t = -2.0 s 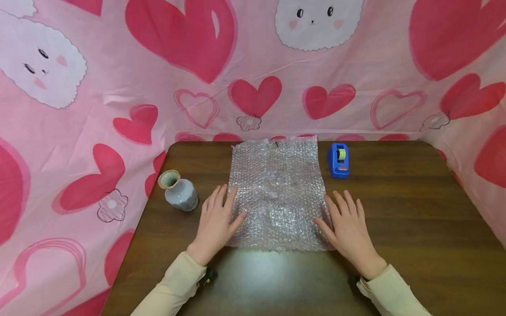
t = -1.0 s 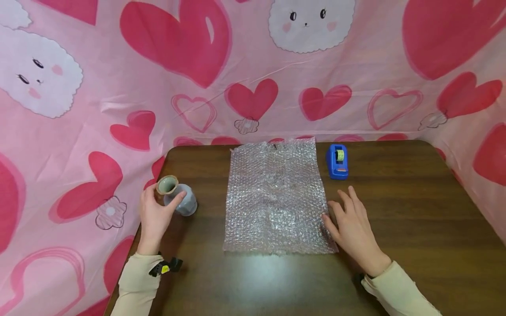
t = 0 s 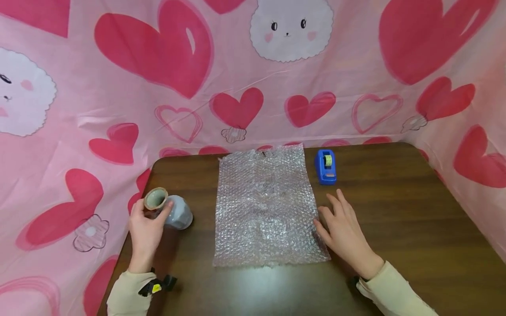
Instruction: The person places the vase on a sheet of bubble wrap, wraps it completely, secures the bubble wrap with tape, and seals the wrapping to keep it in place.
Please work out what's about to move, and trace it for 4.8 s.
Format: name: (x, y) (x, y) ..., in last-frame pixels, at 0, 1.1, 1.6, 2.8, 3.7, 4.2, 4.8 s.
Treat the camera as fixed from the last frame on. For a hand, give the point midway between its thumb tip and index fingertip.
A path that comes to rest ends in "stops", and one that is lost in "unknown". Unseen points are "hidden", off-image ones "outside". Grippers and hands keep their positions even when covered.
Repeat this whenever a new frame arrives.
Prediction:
pale blue ceramic vase: (173, 211) (226, 213) (254, 217) (276, 224) (275, 230) (270, 237) (268, 240)
left hand: (160, 203) (223, 206) (254, 211) (271, 217) (257, 231) (249, 239) (247, 242)
right hand: (319, 220) (303, 223) (291, 227) (285, 232) (289, 236) (282, 241) (280, 244)

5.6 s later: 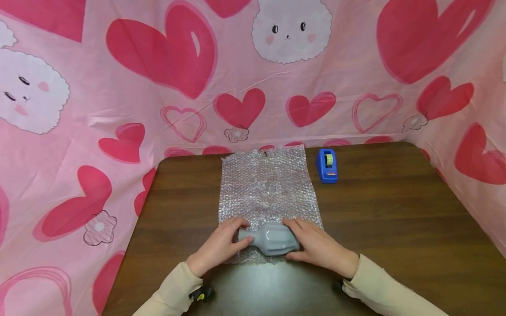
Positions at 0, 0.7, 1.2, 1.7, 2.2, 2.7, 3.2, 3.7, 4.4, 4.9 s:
pale blue ceramic vase: (271, 240) (273, 239) (273, 239) (274, 239) (277, 238) (278, 236) (279, 234) (277, 230) (270, 224) (265, 221)
left hand: (251, 235) (264, 241) (269, 242) (275, 245) (278, 250) (277, 246) (276, 236) (275, 233) (273, 223) (272, 221)
right hand: (285, 241) (284, 245) (281, 247) (282, 238) (282, 236) (284, 235) (284, 235) (282, 231) (277, 233) (269, 218)

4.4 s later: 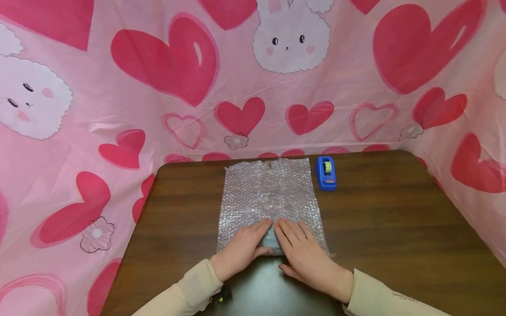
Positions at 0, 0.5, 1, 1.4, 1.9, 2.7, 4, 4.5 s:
right hand: (277, 249) (270, 232) (276, 232) (276, 231) (277, 239) stops

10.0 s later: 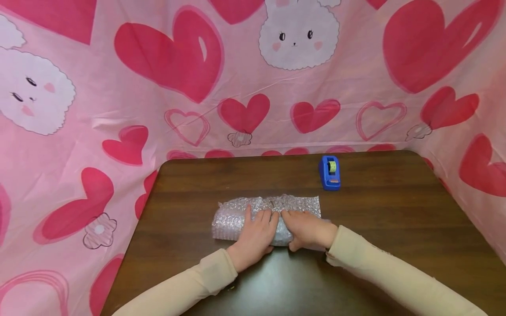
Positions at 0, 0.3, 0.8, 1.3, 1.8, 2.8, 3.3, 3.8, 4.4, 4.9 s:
right hand: (285, 236) (284, 229) (284, 235) (283, 235) (286, 235) (285, 237) (285, 236) (287, 234) (284, 223) (283, 231)

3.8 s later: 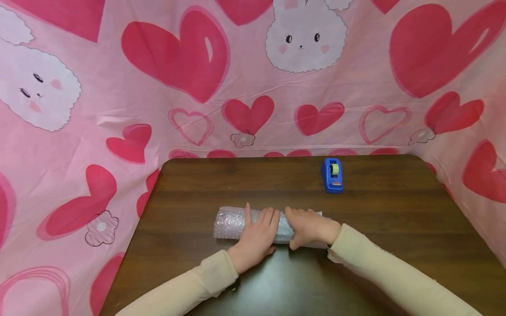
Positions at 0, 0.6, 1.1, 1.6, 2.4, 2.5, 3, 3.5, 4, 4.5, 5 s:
pale blue ceramic vase: (282, 229) (281, 225) (280, 228) (280, 234) (281, 237) (282, 238) (284, 239) (284, 239) (280, 238) stops
bubble wrap sheet: (274, 226) (275, 224) (276, 227) (276, 232) stops
right hand: (289, 235) (286, 224) (285, 233) (287, 236) (291, 241) (291, 242) (290, 243) (288, 241) (286, 241) stops

